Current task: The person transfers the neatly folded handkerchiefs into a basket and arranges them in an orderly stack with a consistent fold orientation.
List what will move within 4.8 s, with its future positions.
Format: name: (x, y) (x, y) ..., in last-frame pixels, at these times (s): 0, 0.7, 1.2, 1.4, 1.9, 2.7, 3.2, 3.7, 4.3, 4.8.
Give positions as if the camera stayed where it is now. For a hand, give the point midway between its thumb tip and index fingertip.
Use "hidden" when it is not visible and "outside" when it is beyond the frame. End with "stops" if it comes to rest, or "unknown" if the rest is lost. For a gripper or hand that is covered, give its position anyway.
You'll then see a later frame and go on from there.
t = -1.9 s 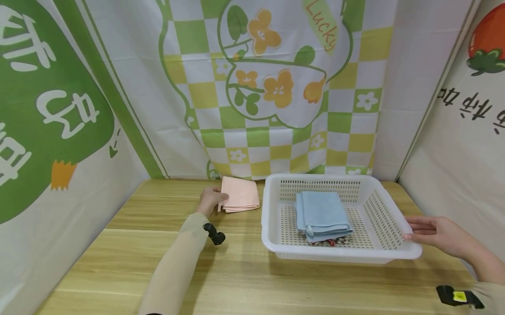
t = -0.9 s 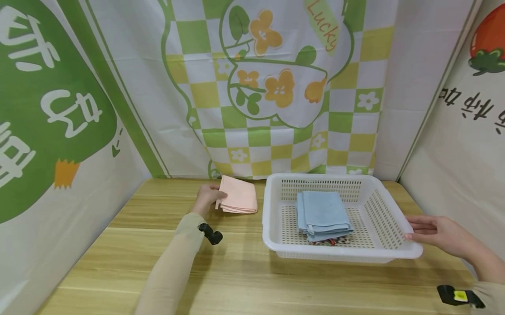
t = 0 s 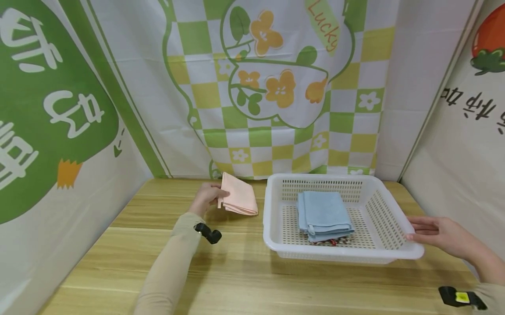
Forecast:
folded pink handkerchief: (239, 194) (238, 192) (237, 188) (237, 187) (235, 184) (239, 180) (245, 175) (252, 174) (265, 174) (273, 176)
left hand: (222, 190) (221, 186) (220, 183) (220, 182) (219, 179) (222, 175) (227, 171) (234, 169) (247, 169) (256, 170)

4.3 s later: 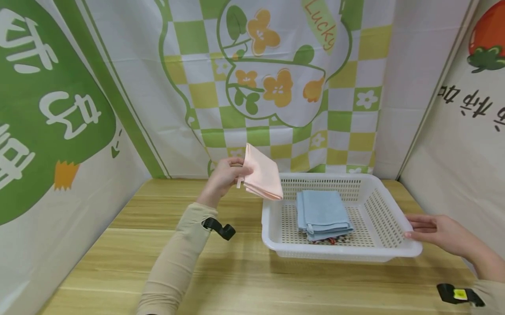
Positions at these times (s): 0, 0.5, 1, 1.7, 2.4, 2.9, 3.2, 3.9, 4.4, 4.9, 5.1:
folded pink handkerchief: (263, 173) (271, 175) (279, 177) (289, 180) (299, 183) (305, 185) (307, 185) (315, 188) (321, 189) (325, 191) (327, 191)
left hand: (245, 168) (254, 170) (261, 170) (271, 173) (281, 175) (287, 177) (289, 177) (297, 178) (301, 179) (307, 181) (309, 182)

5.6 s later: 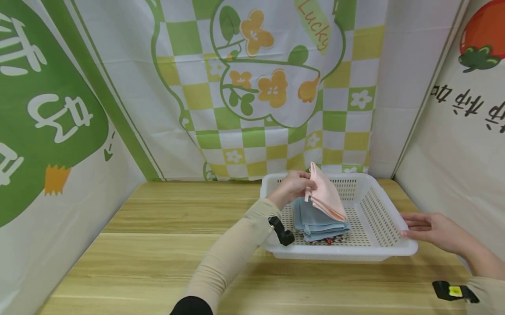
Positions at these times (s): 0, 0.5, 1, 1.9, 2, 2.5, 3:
folded pink handkerchief: (327, 194) (327, 197) (325, 199) (323, 200) (323, 202) (321, 205) (319, 206)
left hand: (308, 184) (307, 190) (300, 192) (298, 196) (297, 197) (296, 196) (290, 193)

